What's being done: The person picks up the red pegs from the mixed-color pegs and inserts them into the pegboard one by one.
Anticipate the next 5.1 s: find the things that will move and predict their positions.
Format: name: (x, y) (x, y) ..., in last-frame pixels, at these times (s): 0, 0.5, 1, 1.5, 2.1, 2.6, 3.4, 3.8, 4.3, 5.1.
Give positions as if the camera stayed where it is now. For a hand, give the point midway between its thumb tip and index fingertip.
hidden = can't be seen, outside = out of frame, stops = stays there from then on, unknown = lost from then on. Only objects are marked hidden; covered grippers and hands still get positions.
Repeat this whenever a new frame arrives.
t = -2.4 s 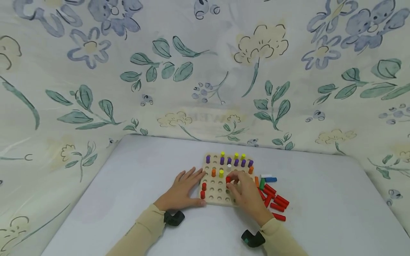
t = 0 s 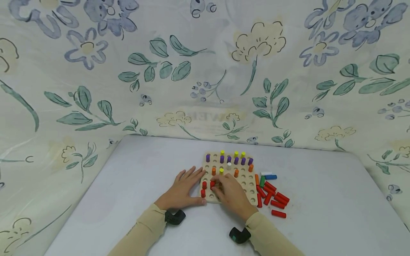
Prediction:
right hand: (201, 184) (201, 184) (202, 184) (206, 183) (217, 181) (227, 179) (240, 175) (247, 172) (252, 172) (256, 177)

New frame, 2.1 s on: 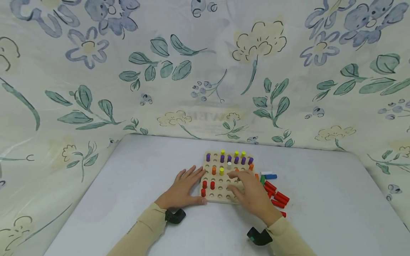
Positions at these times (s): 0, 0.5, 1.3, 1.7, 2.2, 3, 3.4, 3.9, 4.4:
right hand: (217, 180) (227, 178) (240, 174) (247, 172) (252, 172) (256, 176) (257, 179) (256, 182) (256, 183)

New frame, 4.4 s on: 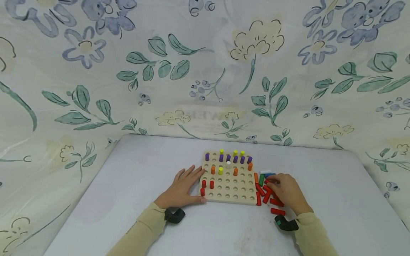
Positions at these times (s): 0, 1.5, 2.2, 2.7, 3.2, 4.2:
red wooden peg: (269, 183) (267, 171) (252, 176) (241, 179) (229, 182) (214, 187)
right hand: (255, 182) (255, 169) (241, 175) (228, 179) (217, 182) (203, 187)

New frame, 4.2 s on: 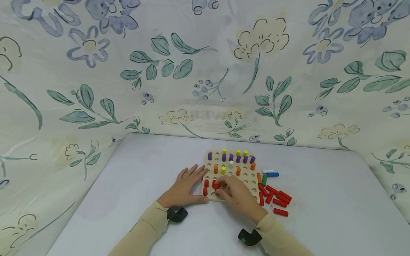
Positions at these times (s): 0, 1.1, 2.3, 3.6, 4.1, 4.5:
right hand: (206, 186) (204, 189) (208, 187) (230, 179) (241, 178) (246, 176)

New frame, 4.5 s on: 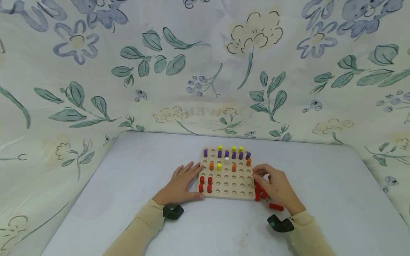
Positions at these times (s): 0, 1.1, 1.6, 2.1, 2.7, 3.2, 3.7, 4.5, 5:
red wooden peg: (267, 185) (267, 185) (267, 185) (267, 185) (266, 185) (266, 184) (267, 182) (265, 171) (263, 170)
right hand: (242, 173) (253, 174) (252, 178) (252, 180) (252, 182) (251, 182) (252, 181) (253, 171) (252, 170)

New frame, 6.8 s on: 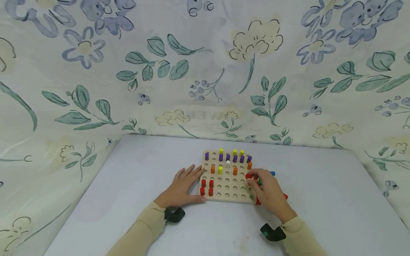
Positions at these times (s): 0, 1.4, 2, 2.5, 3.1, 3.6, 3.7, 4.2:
red wooden peg: (249, 176) (229, 177) (224, 179) (221, 179) (220, 181) stops
right hand: (236, 176) (218, 178) (213, 179) (211, 179) stops

